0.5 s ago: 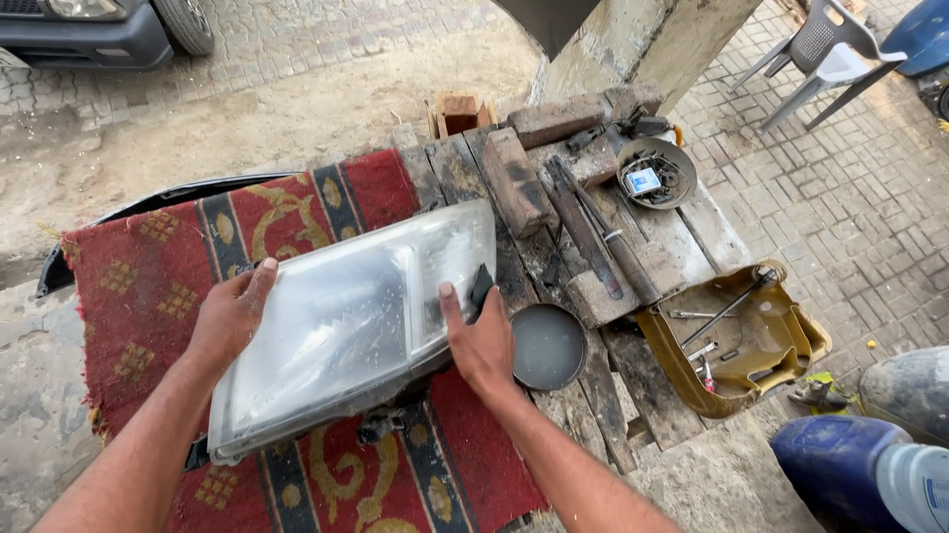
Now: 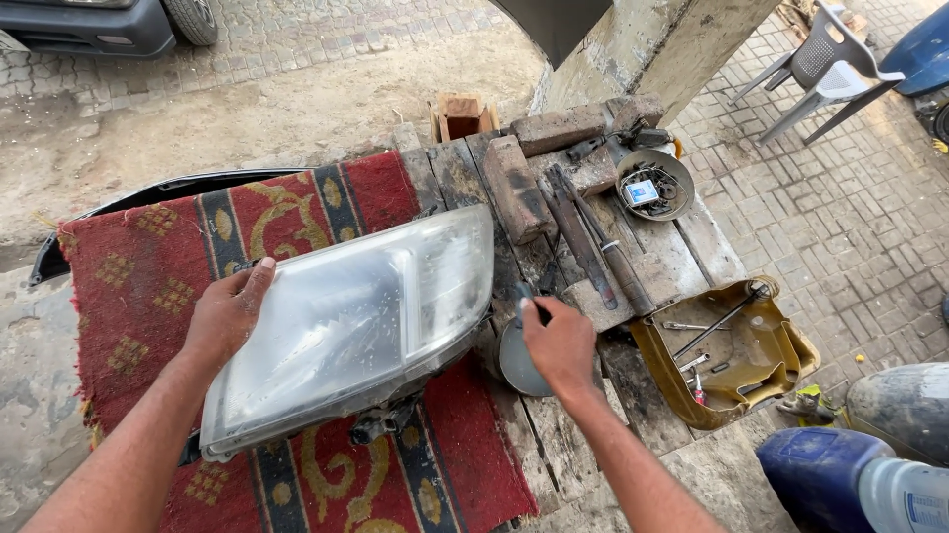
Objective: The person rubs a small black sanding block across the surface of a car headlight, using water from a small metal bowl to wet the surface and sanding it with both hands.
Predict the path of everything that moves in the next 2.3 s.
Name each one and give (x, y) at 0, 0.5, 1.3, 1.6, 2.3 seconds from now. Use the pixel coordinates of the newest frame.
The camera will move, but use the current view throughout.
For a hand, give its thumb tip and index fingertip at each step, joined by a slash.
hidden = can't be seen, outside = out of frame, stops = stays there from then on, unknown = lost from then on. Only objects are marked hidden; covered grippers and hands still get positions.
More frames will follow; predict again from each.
small black sanding block: (529, 303) (457, 323) hidden hidden hidden
right hand: (522, 311)/(524, 306) (462, 270)/(489, 252) (313, 367)/(328, 301) (399, 261)/(442, 227) (304, 351)/(321, 287)

